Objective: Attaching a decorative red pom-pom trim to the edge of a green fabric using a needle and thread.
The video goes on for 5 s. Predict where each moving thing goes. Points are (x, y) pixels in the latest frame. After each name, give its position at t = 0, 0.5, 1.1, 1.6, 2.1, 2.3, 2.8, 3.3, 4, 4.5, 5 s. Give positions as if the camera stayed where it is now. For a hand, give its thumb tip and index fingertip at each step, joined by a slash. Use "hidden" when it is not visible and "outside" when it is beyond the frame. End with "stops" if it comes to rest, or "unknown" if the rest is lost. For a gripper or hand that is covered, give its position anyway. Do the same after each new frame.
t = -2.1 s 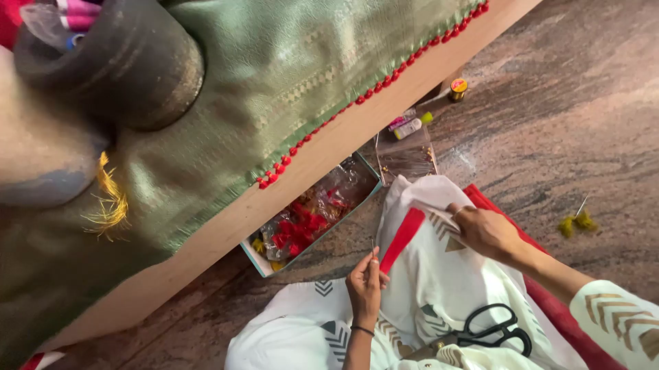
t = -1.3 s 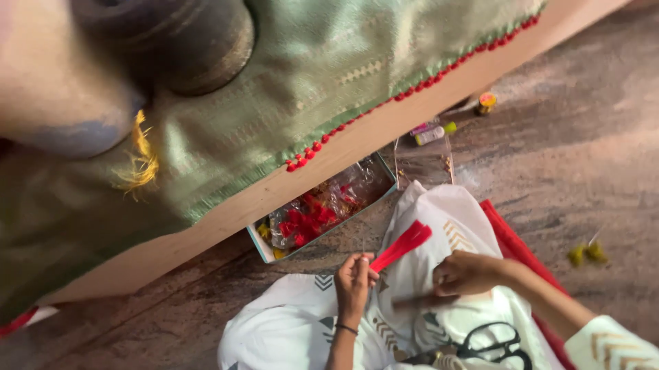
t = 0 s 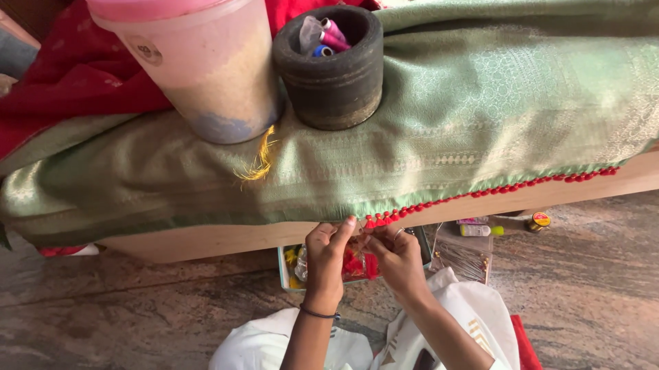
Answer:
red thread tassel with needle: (355, 257) (359, 259) (367, 238) (373, 254) (358, 245) (360, 242) (366, 215) (376, 160) (373, 154) (365, 258) (351, 233)
left hand: (350, 221)/(356, 227) (352, 222)/(359, 229) (356, 230)/(345, 222) (362, 225)/(371, 210) (358, 214)/(369, 208) (359, 212)/(370, 212) (355, 218)/(375, 210) (354, 215)/(374, 210) (358, 213)/(368, 207) (349, 215)/(345, 208) (346, 218)/(334, 227)
right hand: (367, 238)/(363, 236) (366, 237)/(364, 235) (372, 218)/(367, 215) (374, 209)/(372, 201) (362, 191)/(361, 192) (365, 191)/(364, 191) (379, 132)/(378, 131) (406, 61)/(408, 62) (406, 71)/(413, 72) (398, 299)/(389, 304) (362, 275)/(355, 277)

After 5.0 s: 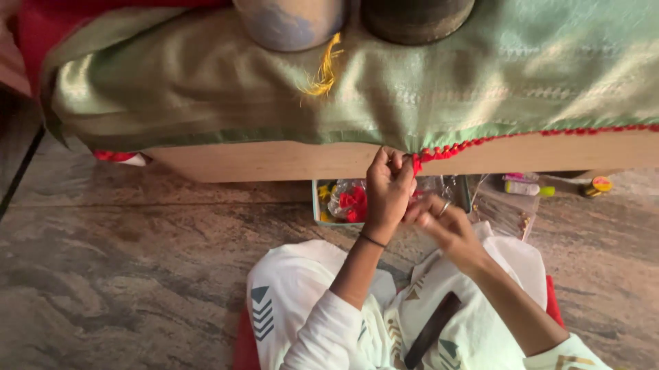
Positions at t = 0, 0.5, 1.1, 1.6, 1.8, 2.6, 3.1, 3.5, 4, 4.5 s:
red thread tassel with needle: (415, 175) (417, 171) (419, 178) (438, 171) (432, 176) (433, 185) (428, 188) (423, 188) stops
dark brown comb: (432, 329) (432, 329) (432, 329) (432, 329) (432, 329) (432, 329) (450, 335) (447, 282) (526, 186) (533, 201)
left hand: (412, 158)/(398, 166) (411, 171)/(406, 171) (428, 154)/(436, 160) (439, 169)/(439, 165) (432, 177)/(435, 157) (434, 156)/(443, 158) (428, 157)/(436, 160) (421, 156)/(431, 162) stops
right hand: (420, 218)/(411, 220) (422, 149)/(413, 162) (429, 168)/(421, 177) (438, 153)/(432, 164) (437, 162)/(425, 165) (431, 245)/(432, 224) (433, 345)/(436, 339) (447, 289)/(433, 282) (472, 209)/(467, 177) (505, 216)/(487, 193)

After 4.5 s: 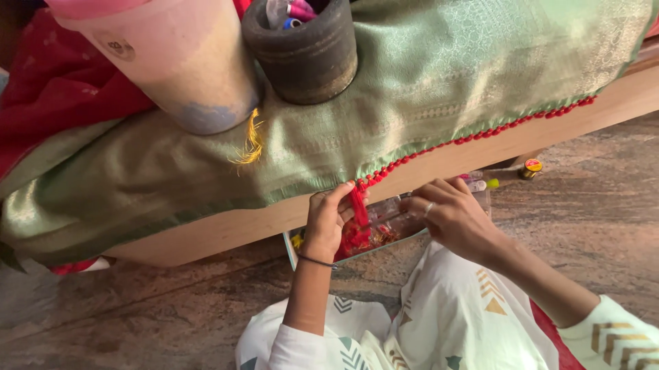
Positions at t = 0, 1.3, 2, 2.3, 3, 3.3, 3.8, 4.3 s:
red thread tassel with needle: (358, 209) (364, 217) (357, 209) (364, 230) (364, 231) (354, 215) (355, 224) (354, 215)
bunch of golden threads: (251, 140) (251, 140) (251, 140) (251, 140) (251, 140) (251, 140) (251, 140) (280, 138)
single golden thread strand: hidden hidden hidden hidden hidden hidden (284, 129) (344, 173)
left hand: (346, 185)/(357, 187) (361, 205)/(371, 203) (350, 211)/(352, 201) (347, 200)/(359, 201) (353, 197)/(359, 199) (352, 199)/(359, 196) (348, 199)/(353, 196) (349, 197)/(355, 192)
right hand: (426, 219)/(403, 204) (438, 297)/(432, 294) (354, 194)/(349, 203) (360, 205)/(352, 209) (363, 208)/(356, 210) (388, 163)/(378, 163) (289, 129)/(288, 128) (350, 170)/(350, 172)

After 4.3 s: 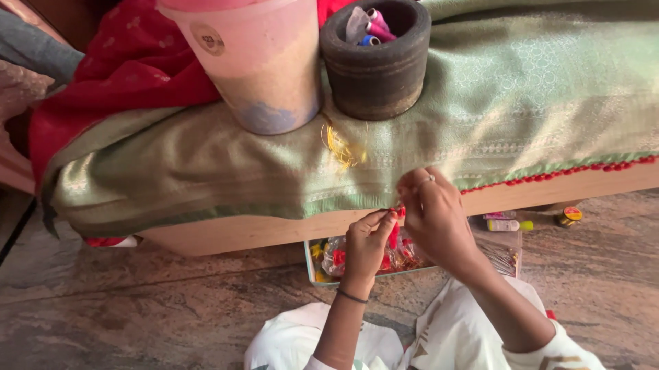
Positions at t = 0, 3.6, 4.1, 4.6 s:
right hand: (404, 189)/(404, 191) outside unknown

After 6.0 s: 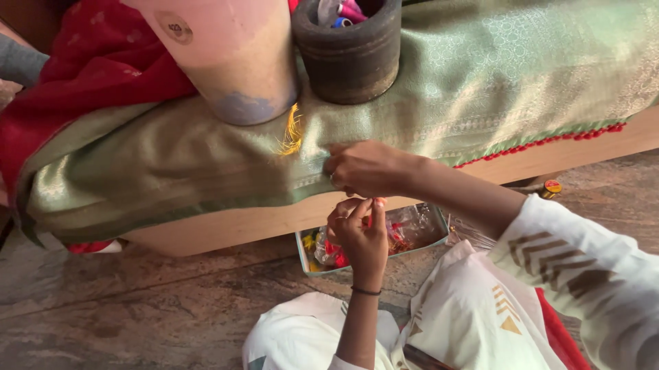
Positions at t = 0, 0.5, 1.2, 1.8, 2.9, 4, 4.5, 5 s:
red thread tassel with needle: (371, 219) (380, 220) (391, 208) (386, 212) (374, 218) (374, 220) (383, 221) (381, 221)
single golden thread strand: hidden hidden (390, 193) (384, 198) hidden hidden (377, 199) (374, 201)
right hand: (348, 187)/(356, 184) (387, 189)/(376, 188) (393, 194)/(392, 190) (395, 203)/(388, 197) (369, 191)/(355, 186) (357, 187)/(365, 183) (388, 203)/(382, 195) (404, 215)/(386, 199)

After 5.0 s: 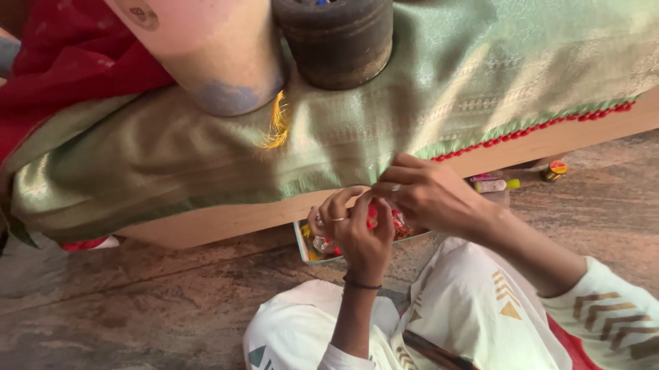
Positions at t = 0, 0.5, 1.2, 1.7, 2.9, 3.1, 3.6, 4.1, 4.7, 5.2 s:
red thread tassel with needle: (373, 214) (383, 215) (380, 212) (383, 205) (384, 213) (382, 204) (389, 207) (392, 204) (391, 203) (383, 211)
single golden thread strand: (366, 193) (370, 195) (375, 183) (380, 175) (379, 183) (378, 184) (383, 187) (388, 180) (385, 182) (379, 184)
left hand: (380, 197)/(374, 194) (377, 194)/(374, 199) (375, 189)/(375, 191) (378, 197)/(381, 175) (375, 183)/(373, 181) (371, 182)/(373, 182) (378, 183)/(376, 186) (381, 185)/(380, 179) (384, 190)/(378, 181) (375, 189)/(373, 190)
right hand: (398, 207)/(377, 191) (393, 198)/(387, 191) (388, 185)/(381, 183) (382, 175)/(380, 177) (382, 192)/(396, 168) (389, 186)/(389, 183) (392, 192)/(394, 194) (400, 179)/(400, 164) (395, 182)/(389, 173) (390, 194)/(386, 185)

